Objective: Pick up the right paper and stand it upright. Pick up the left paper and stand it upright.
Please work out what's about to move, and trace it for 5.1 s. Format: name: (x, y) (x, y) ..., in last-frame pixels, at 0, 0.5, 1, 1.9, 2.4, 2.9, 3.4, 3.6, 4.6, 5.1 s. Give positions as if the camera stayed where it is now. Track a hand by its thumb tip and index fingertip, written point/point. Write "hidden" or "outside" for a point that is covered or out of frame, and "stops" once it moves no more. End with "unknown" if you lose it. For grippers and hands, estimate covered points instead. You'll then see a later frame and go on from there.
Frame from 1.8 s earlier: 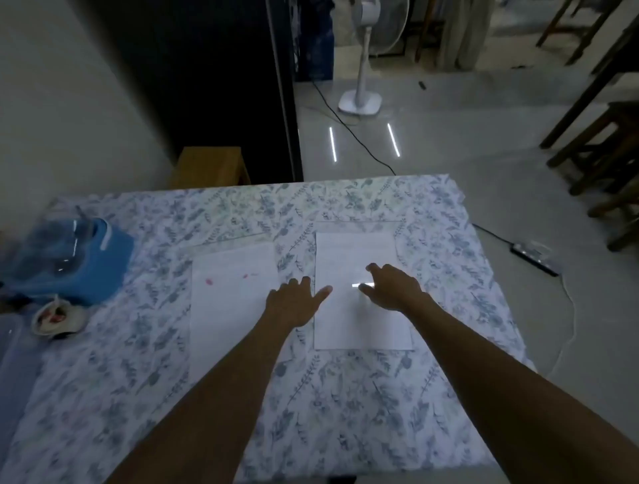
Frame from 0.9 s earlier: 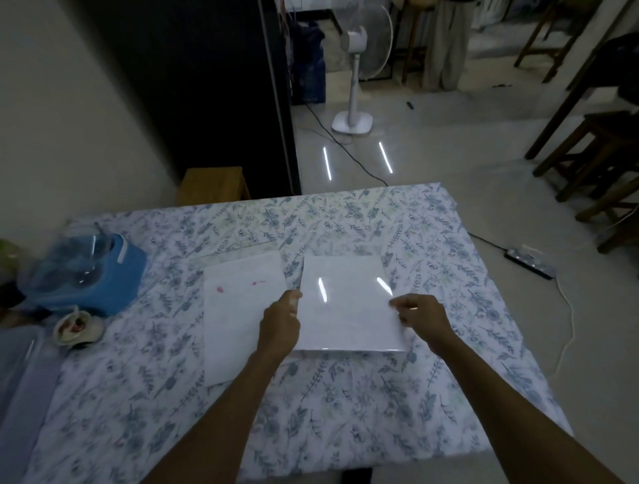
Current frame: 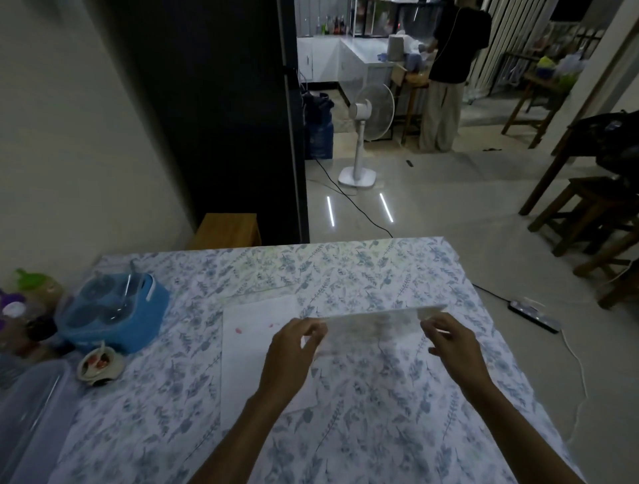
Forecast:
Thai food menu in clear stand: (374, 332) (364, 296) stops
Chinese food menu in clear stand: (258, 351) (258, 351) (258, 351) (258, 351) (252, 355) (242, 386) (231, 336) (230, 311) (238, 297) (235, 293)
left hand: (322, 328)/(325, 327) (320, 306)/(319, 306) (324, 318)/(319, 310) (233, 397)/(221, 388) (210, 390)/(197, 383) (187, 423)/(166, 402) (152, 331)/(157, 314) (159, 286)/(167, 283) (177, 276)/(180, 272) (204, 291)/(190, 279)
right hand: (425, 323)/(421, 321) (399, 301)/(401, 300) (396, 305)/(402, 303) (302, 388)/(317, 377) (294, 386)/(299, 378) (305, 412)/(297, 392) (275, 305)/(275, 307) (271, 267)/(275, 271) (270, 259)/(274, 225) (308, 279)/(317, 252)

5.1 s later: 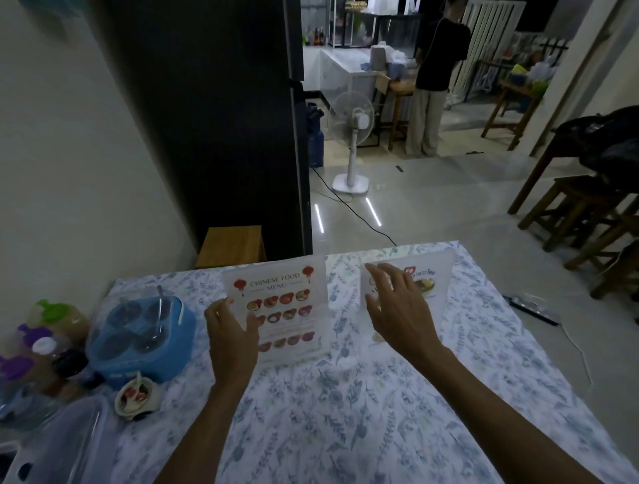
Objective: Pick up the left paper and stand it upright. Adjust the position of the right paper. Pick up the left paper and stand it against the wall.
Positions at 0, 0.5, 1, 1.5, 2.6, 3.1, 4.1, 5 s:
Thai food menu in clear stand: (411, 297) (411, 297) (400, 305) (397, 305) (434, 215) (434, 214) (434, 219) (434, 219)
left hand: (255, 312)/(239, 301) (362, 307)/(347, 301) (389, 324)/(360, 316) (379, 337)/(353, 319) (413, 246)/(402, 236) (415, 255)/(405, 249) (359, 387)/(346, 363) (245, 333)/(227, 322)
right hand: (368, 294)/(373, 266) (435, 307)/(440, 299) (430, 335)/(440, 323) (442, 328)/(437, 329) (463, 245)/(465, 248) (463, 253)/(463, 249) (377, 383)/(385, 358) (321, 327)/(340, 296)

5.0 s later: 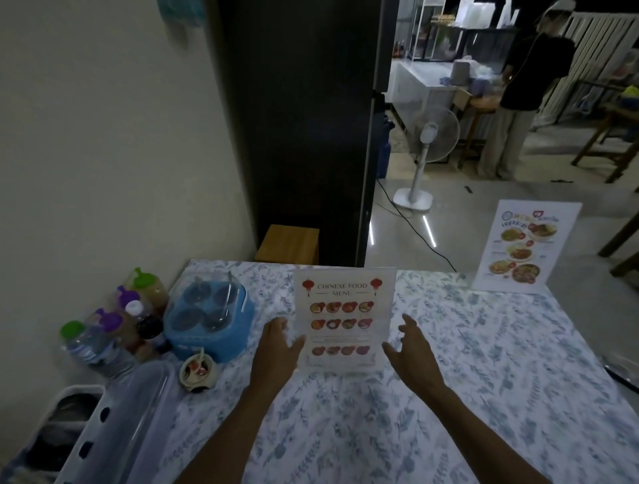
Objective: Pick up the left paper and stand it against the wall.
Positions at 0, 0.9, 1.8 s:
Chinese food menu in clear stand: (341, 319) (258, 222) (192, 226)
left hand: (306, 334)/(289, 319) (227, 217)/(225, 217) (168, 218)/(168, 221)
right hand: (381, 344)/(404, 316) (290, 235)/(290, 230) (224, 229)/(222, 227)

